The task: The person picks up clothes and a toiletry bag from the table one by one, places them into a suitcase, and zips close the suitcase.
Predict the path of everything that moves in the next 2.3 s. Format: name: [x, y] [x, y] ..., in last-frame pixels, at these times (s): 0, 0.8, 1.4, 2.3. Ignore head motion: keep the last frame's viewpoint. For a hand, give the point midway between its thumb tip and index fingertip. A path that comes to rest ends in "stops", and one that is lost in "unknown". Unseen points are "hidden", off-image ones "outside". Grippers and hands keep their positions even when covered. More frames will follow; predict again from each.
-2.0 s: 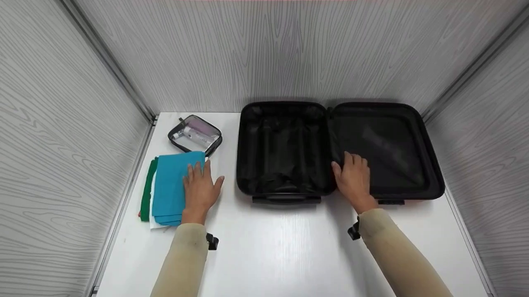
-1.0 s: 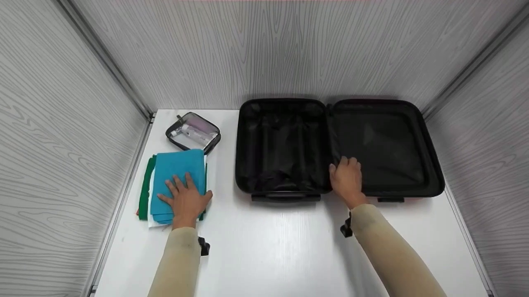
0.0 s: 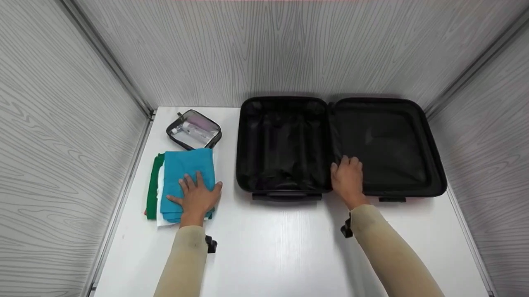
turquoise folded cloth: [188, 184] [201, 185] stops
white folded shirt: [161, 219] [214, 221] stops
green folded cloth: [154, 187] [173, 172] stops
left hand: [205, 172] [197, 170] [177, 178] [183, 167]

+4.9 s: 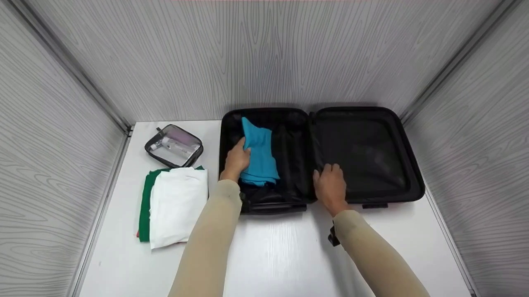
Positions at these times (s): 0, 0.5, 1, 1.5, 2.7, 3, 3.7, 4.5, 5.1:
left hand: [243, 137] [237, 153] [244, 164] [252, 168] [194, 173] [167, 184] [151, 203] [154, 206] [157, 197]

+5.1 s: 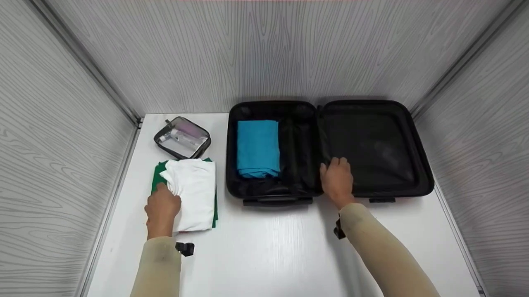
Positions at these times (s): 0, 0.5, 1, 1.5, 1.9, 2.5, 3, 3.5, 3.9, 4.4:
white folded shirt: [190, 195] [190, 195] [193, 194] [191, 195] [189, 195] [193, 193] [196, 192] [197, 188] [197, 186] [197, 182]
left hand: [165, 187] [168, 187] [184, 177] [168, 187] [169, 191] [178, 177] [183, 179] [186, 173] [188, 169] [187, 164]

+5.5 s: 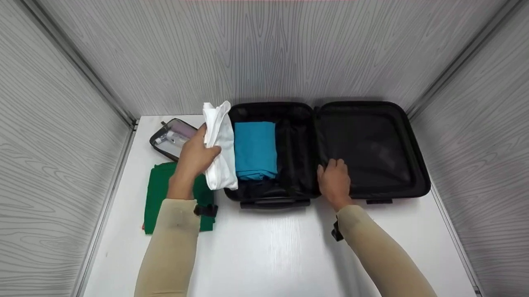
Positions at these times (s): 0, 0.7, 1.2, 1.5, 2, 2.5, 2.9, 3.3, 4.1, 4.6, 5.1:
white folded shirt: [220, 147] [261, 142] [266, 146] [264, 147] [258, 146] stops
left hand: [211, 130] [253, 123] [247, 131] [240, 137] [236, 143] [248, 152] [252, 158] [242, 156] [195, 163] [155, 184] [155, 199]

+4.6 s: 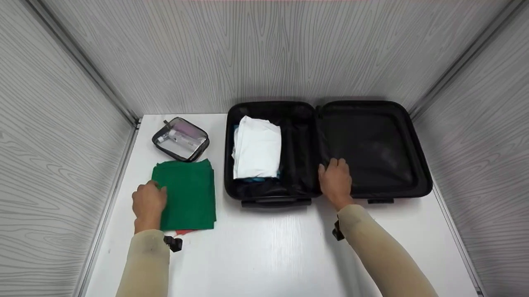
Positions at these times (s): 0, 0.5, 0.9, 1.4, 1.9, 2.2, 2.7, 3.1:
green folded cloth: [183, 196] [183, 196] [183, 196] [191, 194] [191, 194] [192, 193] [191, 182] [192, 163]
left hand: [157, 182] [157, 197] [159, 200] [169, 189] [168, 187] [171, 184] [177, 166] [181, 148]

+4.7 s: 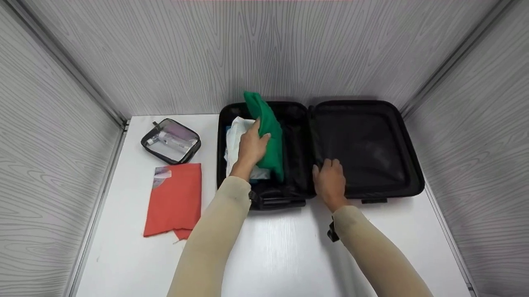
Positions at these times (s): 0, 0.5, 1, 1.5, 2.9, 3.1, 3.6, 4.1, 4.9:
green folded cloth: [268, 135] [258, 149] stops
red folded cloth: [174, 200] [174, 200] [174, 200] [174, 200] [174, 200] [174, 200] [174, 200] [178, 200] [192, 199]
left hand: [261, 119] [233, 139] [234, 145] [251, 162] [198, 162] [183, 168] [156, 190] [156, 200] [169, 193]

